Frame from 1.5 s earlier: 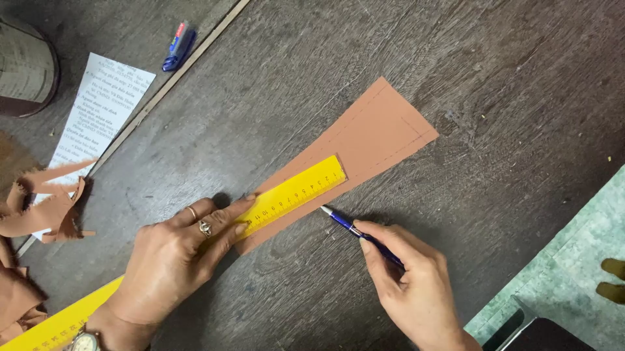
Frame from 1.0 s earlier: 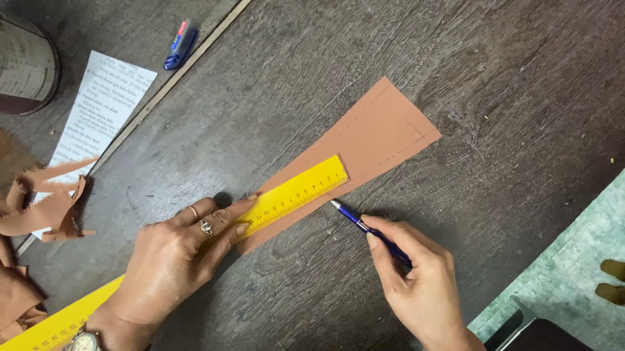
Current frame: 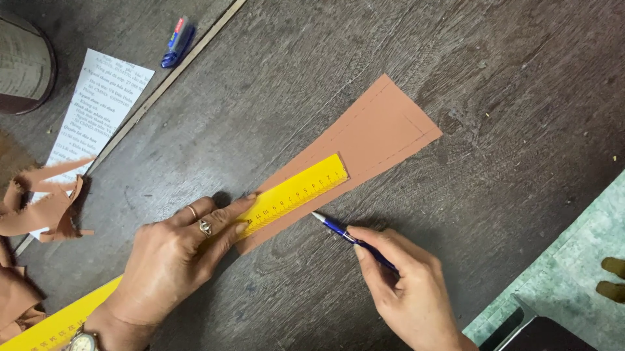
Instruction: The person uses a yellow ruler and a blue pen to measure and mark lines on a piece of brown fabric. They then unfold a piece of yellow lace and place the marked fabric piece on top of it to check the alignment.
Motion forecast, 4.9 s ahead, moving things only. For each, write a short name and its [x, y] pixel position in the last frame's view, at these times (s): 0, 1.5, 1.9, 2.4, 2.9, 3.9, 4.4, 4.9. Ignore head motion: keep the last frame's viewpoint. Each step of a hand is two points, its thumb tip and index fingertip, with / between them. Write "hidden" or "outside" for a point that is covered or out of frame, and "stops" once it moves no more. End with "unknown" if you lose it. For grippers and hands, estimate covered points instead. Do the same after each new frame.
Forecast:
yellow ruler: [273, 202] [274, 201] [274, 201] [274, 201] [274, 200] [275, 200] [264, 209] [233, 231]
blue pen: [356, 241] [358, 237] [367, 233] [377, 229] [365, 233] [395, 221] [380, 238] [370, 250]
left hand: [236, 232]/[249, 198] [234, 233]/[249, 200] [235, 232]/[249, 200] [237, 231]/[249, 198] [236, 232]/[248, 200] [237, 231]/[249, 199] [231, 239]/[243, 208] [210, 259]/[214, 225]
right hand: [359, 250]/[349, 232] [357, 241]/[348, 223] [366, 237]/[358, 218] [375, 233]/[367, 215] [364, 237]/[356, 219] [393, 226]/[386, 209] [381, 244]/[372, 226] [372, 259]/[362, 237]

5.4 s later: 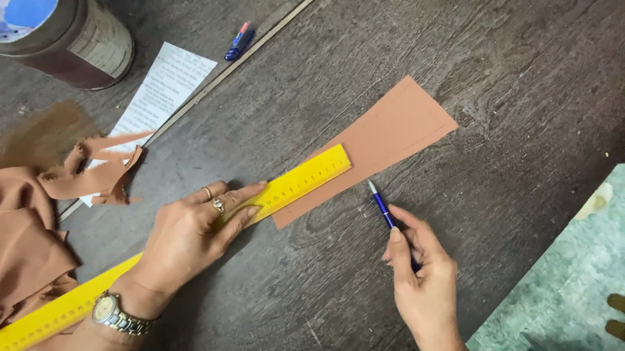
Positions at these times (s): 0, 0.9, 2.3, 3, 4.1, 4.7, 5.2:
blue pen: [391, 222] [380, 230] [373, 227] [365, 228] [353, 234] stops
right hand: [395, 235]/[392, 208] [383, 241]/[380, 214] [375, 236]/[371, 211] [365, 234]/[361, 209] [354, 240]/[350, 214] [352, 243]/[345, 218] [352, 247]/[345, 220]

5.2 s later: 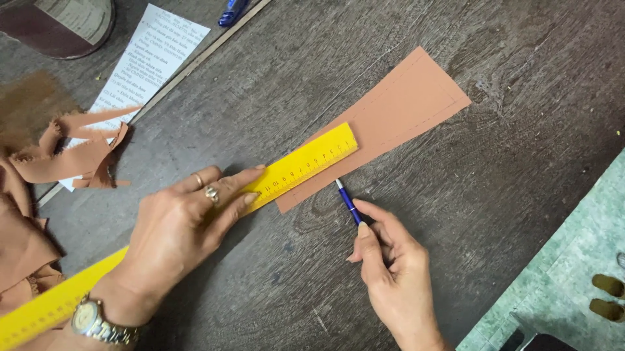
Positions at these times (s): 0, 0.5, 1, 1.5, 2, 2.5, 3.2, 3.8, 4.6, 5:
yellow ruler: [278, 176] [269, 189] [270, 189] [271, 188] [271, 188] [271, 188] [262, 194] stops
blue pen: [358, 219] [357, 220] [358, 220] [356, 218] [345, 224] [338, 229] [344, 228] [344, 228] [342, 227] [329, 234]
left hand: [246, 204]/[258, 172] [237, 216]/[248, 183] [239, 216]/[249, 184] [241, 217]/[250, 184] [241, 217]/[250, 183] [241, 216]/[250, 183] [231, 222]/[242, 188] stops
right hand: [362, 230]/[353, 202] [362, 230]/[354, 202] [360, 231]/[352, 202] [358, 228]/[352, 199] [346, 236]/[340, 207] [339, 240]/[333, 210] [347, 238]/[339, 211] [347, 238]/[339, 211] [345, 238]/[339, 210] [329, 246]/[324, 216]

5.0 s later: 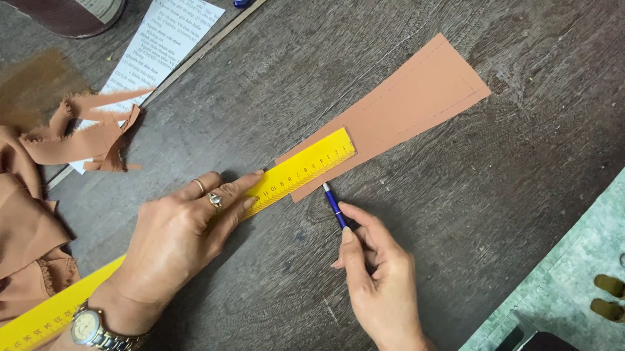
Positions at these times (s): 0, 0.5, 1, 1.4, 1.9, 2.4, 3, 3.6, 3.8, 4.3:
yellow ruler: [277, 180] [277, 180] [277, 181] [276, 181] [277, 180] [277, 180] [275, 181] [269, 162] [241, 160] [179, 317]
blue pen: [344, 224] [340, 227] [330, 232] [326, 234] [326, 234] [340, 226] [357, 218] [531, 110] [539, 104] [536, 68]
left hand: [246, 208]/[255, 175] [247, 208]/[257, 173] [246, 209]/[256, 173] [247, 209]/[256, 173] [246, 210]/[256, 174] [247, 209]/[256, 174] [245, 212]/[255, 176] [233, 204]/[239, 153] [230, 195]/[216, 145] [232, 186]/[201, 156]
right hand: [344, 235]/[338, 206] [341, 237]/[336, 208] [333, 243]/[325, 217] [330, 245]/[317, 222] [329, 243]/[316, 221] [342, 238]/[332, 212] [361, 224]/[347, 203] [538, 125]/[536, 101] [546, 121]/[541, 95] [546, 86]/[534, 65]

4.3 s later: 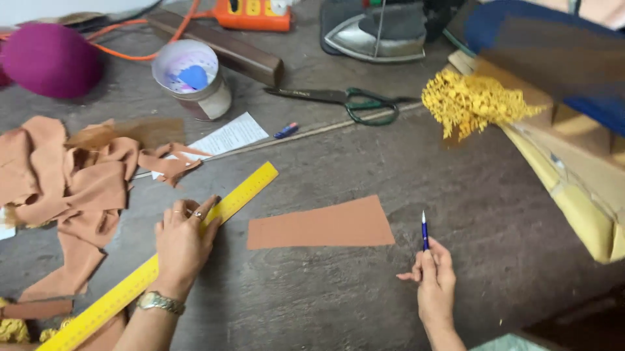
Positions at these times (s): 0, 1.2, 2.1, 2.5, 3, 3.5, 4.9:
yellow ruler: [151, 268] [154, 260] [154, 260] [154, 260] [154, 260] [154, 260] [206, 274]
blue pen: [425, 242] [389, 192] [429, 242] [434, 221] [448, 218] [447, 212] [389, 279]
tapered brown fabric piece: [322, 226] [324, 231] [338, 251] [338, 251] [334, 253] [336, 252] [339, 237]
left hand: [218, 221]/[213, 198] [259, 219]/[247, 214] [280, 306]/[277, 294] [246, 320]/[246, 312] [261, 287]/[258, 280] [274, 275]/[264, 280] [194, 262]/[191, 268]
right hand: [424, 255]/[427, 240] [378, 201]/[381, 200] [419, 252]/[413, 239] [435, 230]/[421, 222] [452, 217]/[438, 204] [450, 214]/[436, 201] [364, 300]/[362, 279]

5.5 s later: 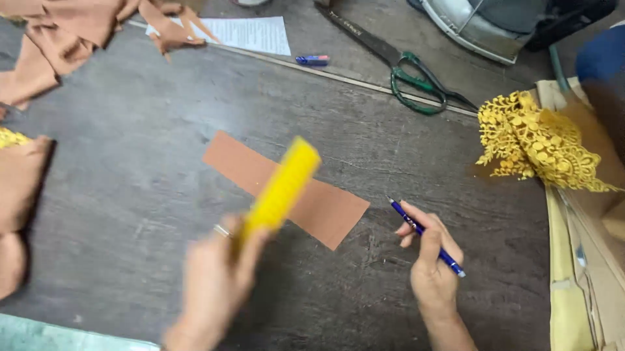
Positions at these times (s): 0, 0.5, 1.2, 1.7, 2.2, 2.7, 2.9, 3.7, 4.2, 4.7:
yellow ruler: [266, 214] [318, 240] [321, 236] [321, 234] [321, 234] [321, 233] [321, 232] [307, 244] stops
blue pen: [426, 237] [401, 238] [398, 237] [398, 238] [395, 238] [390, 241] [385, 249] [391, 253] [387, 250] [386, 250]
left hand: [260, 233]/[250, 220] [310, 260]/[305, 232] [313, 258]/[307, 229] [314, 255]/[309, 228] [313, 254]/[308, 228] [312, 252]/[308, 227] [314, 251]/[309, 227] [295, 266]/[295, 240] stops
right hand: [432, 227]/[404, 207] [394, 228]/[382, 212] [387, 229]/[380, 217] [386, 229]/[377, 218] [382, 229]/[375, 218] [375, 231]/[370, 219] [369, 240]/[363, 226] [377, 243]/[370, 232] [374, 241]/[366, 230] [372, 242]/[364, 230]

